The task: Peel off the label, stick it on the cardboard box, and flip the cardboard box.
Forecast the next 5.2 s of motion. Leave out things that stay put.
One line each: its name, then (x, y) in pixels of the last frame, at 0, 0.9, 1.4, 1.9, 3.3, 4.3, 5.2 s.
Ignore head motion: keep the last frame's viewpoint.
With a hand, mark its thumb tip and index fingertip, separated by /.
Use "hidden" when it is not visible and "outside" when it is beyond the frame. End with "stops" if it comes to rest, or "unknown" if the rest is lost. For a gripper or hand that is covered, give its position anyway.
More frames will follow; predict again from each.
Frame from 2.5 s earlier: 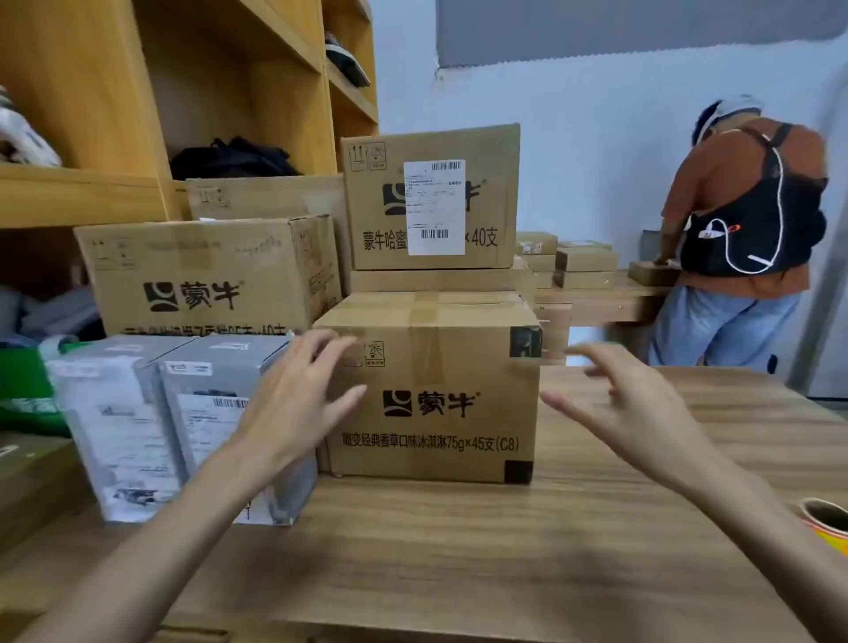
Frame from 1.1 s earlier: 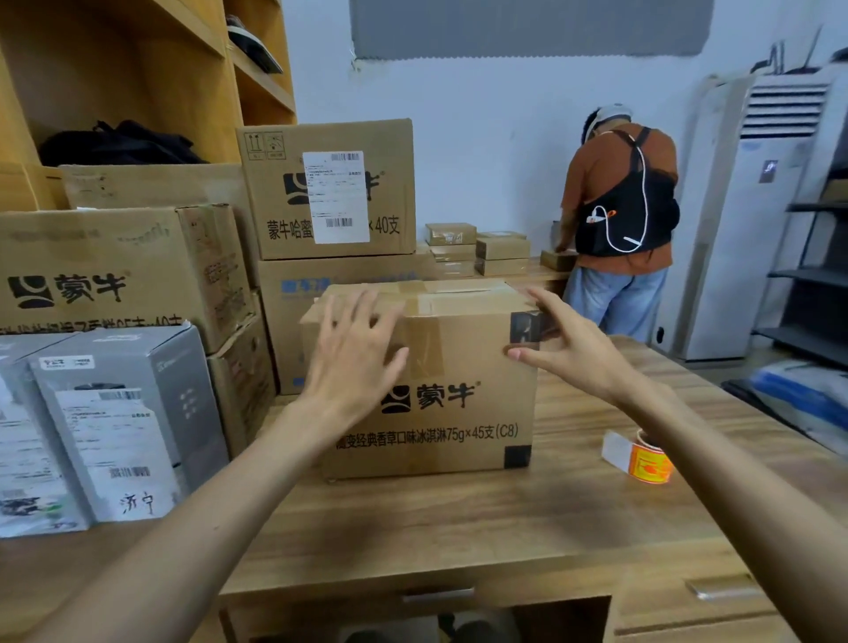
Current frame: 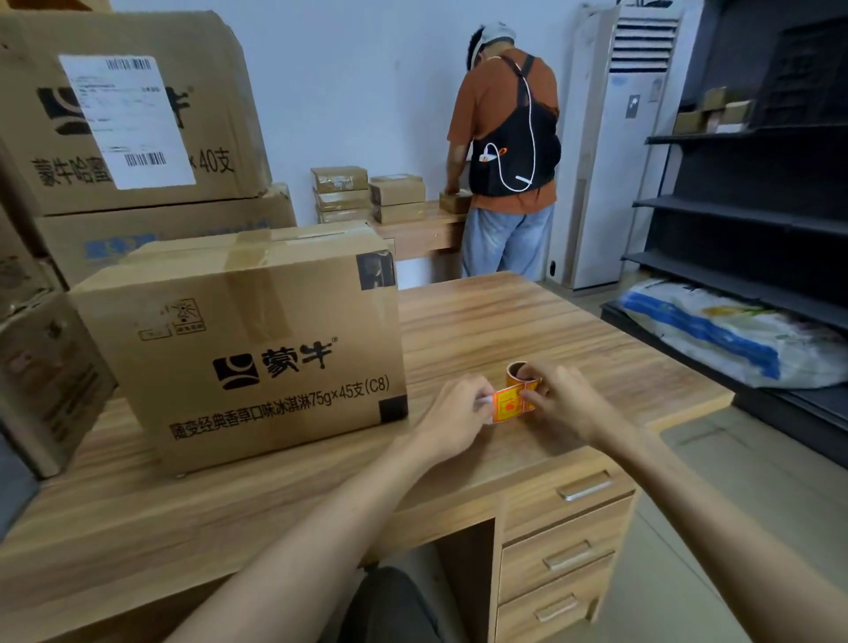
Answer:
orange fragile label: (511, 402) (500, 415) (506, 413) (521, 413) (279, 351) (81, 334) (84, 325)
left hand: (488, 402)/(491, 405) (480, 407)/(491, 417) (494, 403)/(506, 408) (467, 393)/(478, 400) (277, 341)/(285, 351) (99, 323)/(100, 330) (98, 316)/(93, 326)
right hand: (523, 396)/(519, 381) (489, 415)/(503, 414) (504, 410)/(509, 417) (537, 408)/(539, 420) (343, 352)/(356, 354) (147, 326)/(159, 332) (147, 317)/(172, 323)

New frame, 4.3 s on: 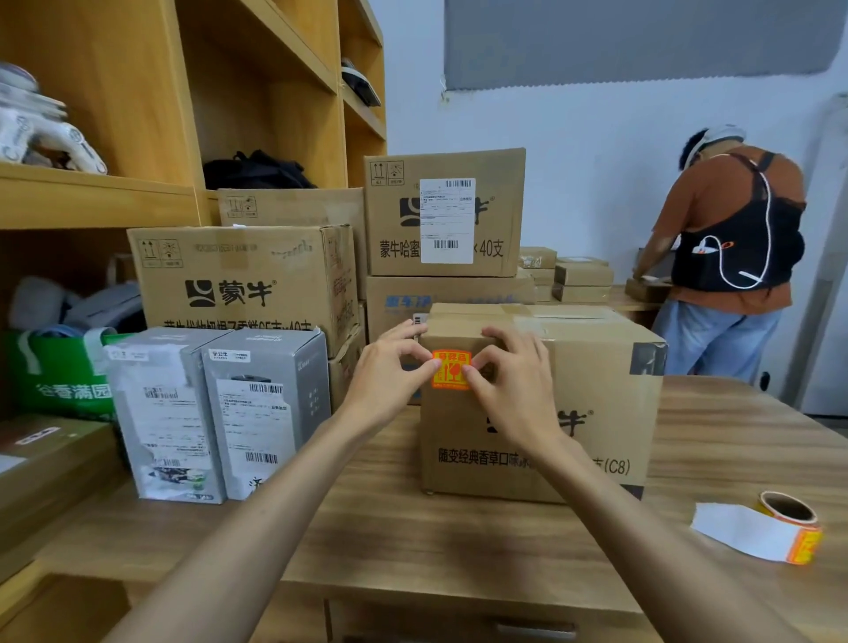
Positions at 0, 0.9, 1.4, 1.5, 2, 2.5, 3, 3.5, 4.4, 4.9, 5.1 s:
cardboard box with black corner patches: (543, 404) (543, 404) (543, 404) (543, 404) (543, 404) (543, 404) (569, 426) (542, 456) (518, 424) stops
orange fragile label: (452, 369) (445, 362) (447, 364) (455, 368) (462, 371) (461, 368) (505, 387) (576, 414) hidden hidden hidden
left hand: (439, 361)/(436, 365) (431, 355)/(427, 361) (440, 358)/(436, 322) (443, 354)/(440, 326) (448, 361)/(445, 330) (453, 387)/(443, 328) (488, 423)/(478, 349) (425, 369)/(451, 322) (455, 386)/(449, 333) (488, 380)/(499, 324) (595, 408)/(609, 374)
right hand: (464, 369)/(471, 375) (460, 362)/(474, 370) (458, 358)/(478, 330) (468, 357)/(483, 331) (473, 361)/(491, 341) (476, 383)/(492, 340) (473, 390)/(503, 355) (546, 427)/(542, 374) (602, 378)/(587, 344) (623, 386)/(619, 343) (686, 438)/(684, 419)

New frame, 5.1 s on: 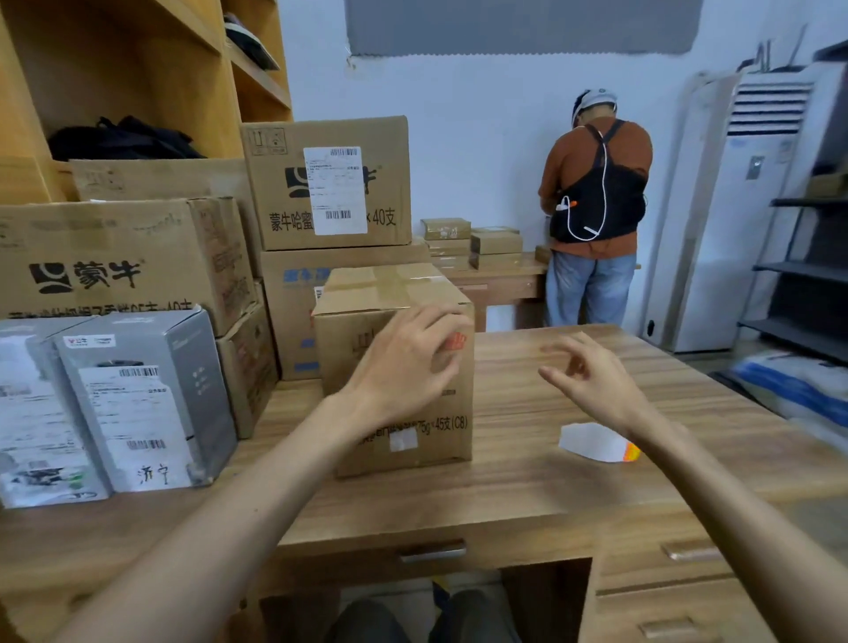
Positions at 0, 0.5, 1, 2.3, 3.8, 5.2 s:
roll of orange labels: (620, 441) (626, 434) (625, 437) (580, 436) stops
orange fragile label: hidden hidden (625, 447) (574, 454) (592, 453) (420, 342)
left hand: (457, 353)/(468, 322) (581, 448)/(610, 420) (603, 450)/(607, 436) (560, 439)/(573, 451) (549, 434)/(558, 443) (404, 336)/(404, 340)
right hand: (540, 372)/(540, 356) (633, 441)/(625, 427) (629, 451)/(616, 437) (564, 439)/(575, 443) (605, 458)/(612, 464) (449, 345)/(456, 354)

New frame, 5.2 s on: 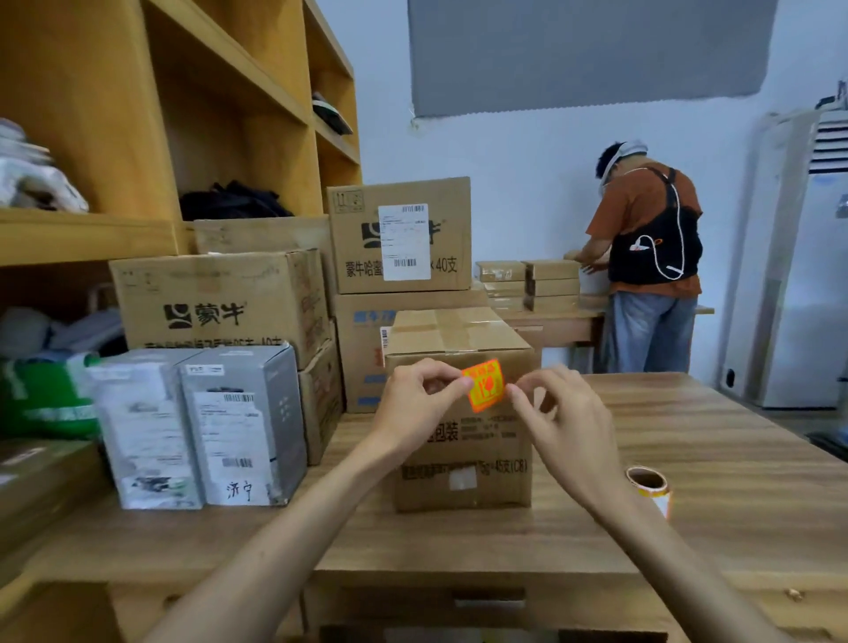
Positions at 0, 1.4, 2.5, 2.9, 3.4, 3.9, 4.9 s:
cardboard box with black corner patches: (461, 408) (461, 408) (461, 408) (461, 408) (461, 408) (450, 414) (499, 406)
orange fragile label: (484, 384) (414, 379) (413, 379) (413, 379) (411, 378) (388, 375) hidden
left hand: (468, 377)/(468, 381) (400, 374)/(393, 386) (400, 377)/(398, 345) (409, 393)/(398, 344) (397, 374)/(398, 344) (372, 374)/(384, 343) (441, 389)/(431, 346)
right hand: (511, 388)/(518, 397) (427, 377)/(434, 381) (424, 379)/(444, 351) (420, 391)/(448, 352) (428, 372)/(441, 349) (475, 383)/(480, 348) (571, 340)/(589, 324)

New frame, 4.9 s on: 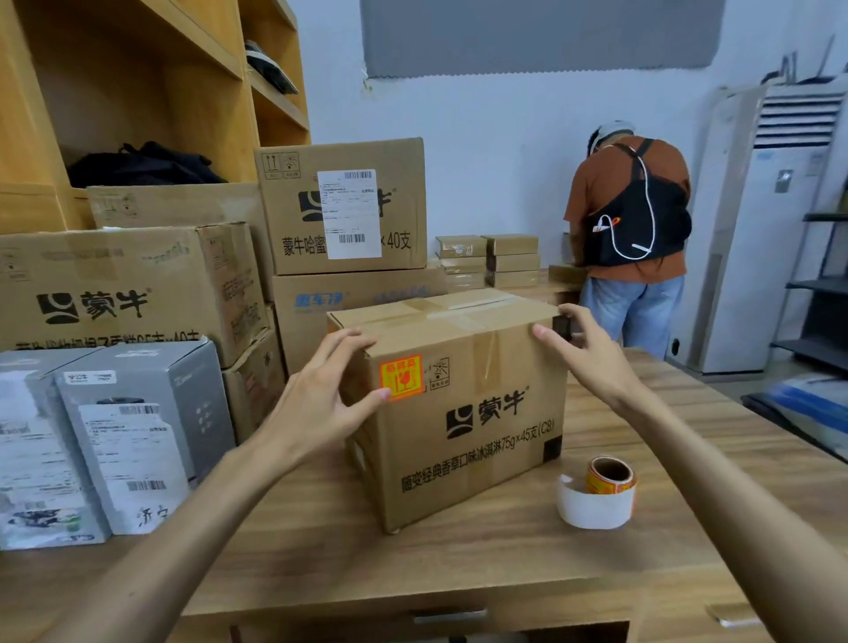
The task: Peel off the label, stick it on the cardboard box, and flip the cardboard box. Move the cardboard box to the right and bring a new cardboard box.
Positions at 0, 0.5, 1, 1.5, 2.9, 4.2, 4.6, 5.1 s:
cardboard box with black corner patches: (457, 404) (569, 372) (612, 343) (615, 330) (616, 323) stops
orange fragile label: (401, 377) (514, 338) (565, 311) (576, 297) stops
cardboard box with white shipping label: (343, 207) (343, 207) (343, 207) (343, 207) (350, 215) (411, 287) (404, 389) (406, 411)
left hand: (389, 391)/(378, 338) (507, 346)/(503, 302) (561, 315)/(556, 282) (571, 304)/(566, 275) (285, 211)/(256, 181) (335, 295)/(283, 240) (335, 408)/(287, 356) (332, 427)/(278, 374)
right hand: (536, 326)/(555, 305) (632, 332)/(653, 294) (671, 317)/(688, 278) (672, 303)/(687, 269) (397, 209)/(421, 200) (482, 297)/(500, 275) (477, 404)/(490, 376) (483, 426)/(492, 386)

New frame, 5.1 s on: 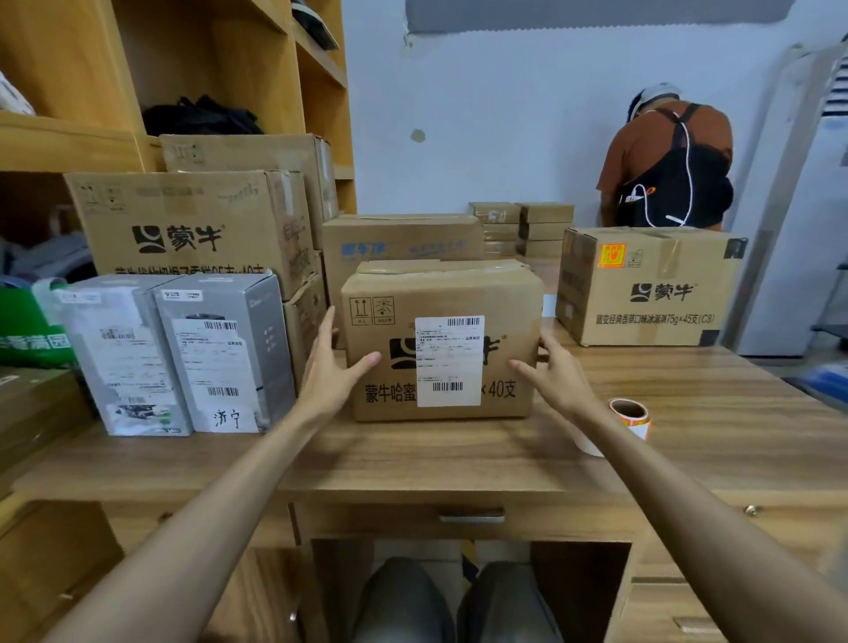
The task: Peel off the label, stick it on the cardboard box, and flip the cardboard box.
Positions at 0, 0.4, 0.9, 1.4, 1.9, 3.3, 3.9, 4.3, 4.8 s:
roll of orange labels: (627, 423) (627, 423) (630, 420) (618, 424) (613, 420) (611, 422) (609, 436) (606, 425) (606, 425)
orange fragile label: hidden hidden (627, 424) (600, 440) (595, 441) (630, 451) (599, 395) (499, 381) (422, 346)
left hand: (378, 352)/(332, 306) (496, 380)/(488, 357) (620, 434)/(622, 421) (578, 420)/(573, 417) (578, 424)/(587, 432) (574, 424)/(579, 429) (549, 387)/(540, 389) (499, 363)/(503, 371) (403, 347)/(407, 350)
right hand: (512, 362)/(521, 329) (586, 387)/(596, 391) (634, 428)/(636, 426) (609, 432)/(611, 425) (586, 435)/(603, 438) (649, 453)/(661, 467) (616, 411)/(628, 420) (513, 381)/(518, 393) (442, 342)/(445, 352)

